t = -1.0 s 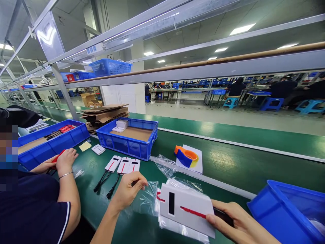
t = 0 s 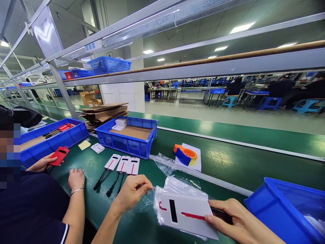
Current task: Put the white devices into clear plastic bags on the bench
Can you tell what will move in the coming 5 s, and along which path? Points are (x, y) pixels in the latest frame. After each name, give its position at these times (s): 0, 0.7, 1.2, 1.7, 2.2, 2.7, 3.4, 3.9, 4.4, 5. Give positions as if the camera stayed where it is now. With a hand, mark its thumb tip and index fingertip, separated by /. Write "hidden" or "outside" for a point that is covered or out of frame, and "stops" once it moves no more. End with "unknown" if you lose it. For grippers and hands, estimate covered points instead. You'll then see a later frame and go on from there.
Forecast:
white device with red stripe and black cables: (187, 194) (189, 172) (162, 178) (165, 179) (183, 170) (183, 193) (187, 193) (185, 194) (183, 201) (184, 197)
clear plastic bag: (152, 202) (152, 193) (178, 207) (169, 197) (147, 206) (141, 194) (143, 193) (143, 194) (147, 193) (150, 192)
left hand: (152, 184)/(152, 194) (150, 180)/(151, 191) (176, 203)/(173, 205) (164, 185)/(163, 200) (156, 180)/(154, 195) (142, 172)/(142, 186) (143, 173)/(145, 186) (142, 173)/(143, 187) (143, 174)/(146, 185) (141, 178)/(145, 187)

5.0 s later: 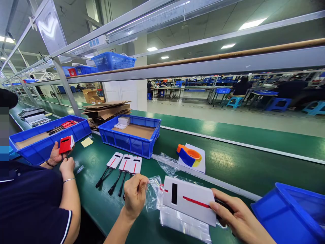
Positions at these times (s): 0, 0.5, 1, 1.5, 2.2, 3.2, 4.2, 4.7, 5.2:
white device with red stripe and black cables: (189, 201) (191, 204) (192, 208) (196, 215) (196, 215) (197, 215) (164, 188) (158, 180) (151, 181)
clear plastic bag: (153, 194) (157, 198) (157, 207) (160, 210) (162, 209) (168, 208) (161, 183) (155, 176) (151, 181)
left hand: (145, 179)/(148, 188) (148, 183)/(152, 191) (157, 186)/(157, 198) (154, 190)/(160, 199) (154, 189)/(162, 196) (167, 209)/(170, 189) (152, 168)/(162, 166) (146, 172)/(166, 168) (133, 184)/(157, 165)
right hand: (202, 200)/(210, 214) (202, 199)/(206, 214) (209, 206)/(204, 213) (217, 215)/(217, 226) (216, 210)/(211, 221) (217, 211)/(207, 216) (185, 208)/(179, 194) (178, 214)/(184, 225) (174, 211)/(178, 219)

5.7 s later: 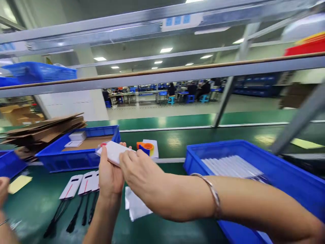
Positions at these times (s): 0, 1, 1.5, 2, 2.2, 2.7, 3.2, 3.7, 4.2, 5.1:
white device with red stripe and black cables: (116, 152) (208, 169) hidden hidden hidden hidden hidden hidden hidden hidden
clear plastic bag: (115, 152) (208, 169) hidden hidden hidden hidden hidden hidden hidden hidden
white device with red stripe and black cables: (100, 181) (100, 181) (101, 180) (104, 179) (105, 178) (148, 150) (169, 141) (162, 142) (143, 155) (139, 160)
clear plastic bag: hidden hidden hidden hidden hidden hidden (148, 192) (147, 192) (134, 190) (133, 187)
right hand: (129, 183)/(128, 163) (211, 180)/(214, 185) unknown

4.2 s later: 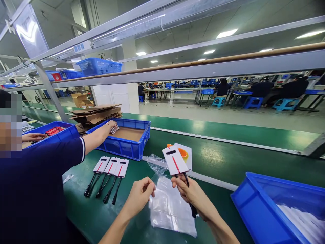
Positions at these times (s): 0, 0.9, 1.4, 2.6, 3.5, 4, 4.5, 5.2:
white device with red stripe and black cables: (175, 160) (169, 164) (167, 166) (159, 178) (171, 189) (171, 211) stops
clear plastic bag: (161, 197) (161, 194) (160, 193) (129, 199) (130, 197) (139, 205) (150, 207) (156, 208)
left hand: (154, 183)/(154, 192) (158, 191)/(155, 201) (156, 190)/(156, 200) (127, 182)/(126, 193) (126, 181)/(127, 194) (133, 186)/(132, 199) (134, 187)/(134, 200) (149, 219)/(152, 189)
right hand: (171, 175)/(174, 186) (165, 185)/(170, 192) (164, 194)/(168, 195) (177, 187)/(173, 182) (185, 202)/(188, 213) (186, 216)/(195, 230) (187, 216)/(196, 234) (184, 214)/(194, 228)

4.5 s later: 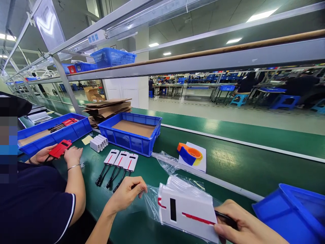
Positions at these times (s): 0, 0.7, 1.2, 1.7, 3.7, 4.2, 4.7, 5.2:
white device with red stripe and black cables: (188, 213) (186, 214) (181, 215) (160, 185) (317, 235) (323, 238) hidden hidden
clear plastic bag: (162, 205) (171, 209) (179, 213) (157, 181) (317, 235) (323, 238) hidden hidden
white device with red stripe and black cables: (131, 162) (131, 162) (131, 162) (131, 162) (131, 162) (131, 162) (137, 165) (144, 172)
left hand: (146, 183)/(146, 196) (163, 219)/(167, 188) (192, 241)/(193, 194) (146, 162)/(153, 160) unknown
right hand: (209, 224)/(216, 243) (205, 222)/(215, 237) (193, 218)/(197, 235) (178, 209)/(174, 199) outside/(313, 242) (301, 237)/outside (230, 160)/(249, 159) (161, 192)/(168, 193)

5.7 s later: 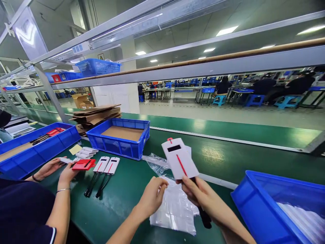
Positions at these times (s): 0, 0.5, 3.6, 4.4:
white device with red stripe and black cables: (180, 159) (209, 155) hidden (151, 180)
clear plastic bag: (173, 205) (172, 204) (145, 207) (151, 214)
left hand: (167, 186)/(170, 187) (174, 192)/(172, 194) (155, 214)/(153, 200) (149, 201)/(150, 218)
right hand: (181, 175)/(183, 188) (210, 175)/(203, 185) unknown

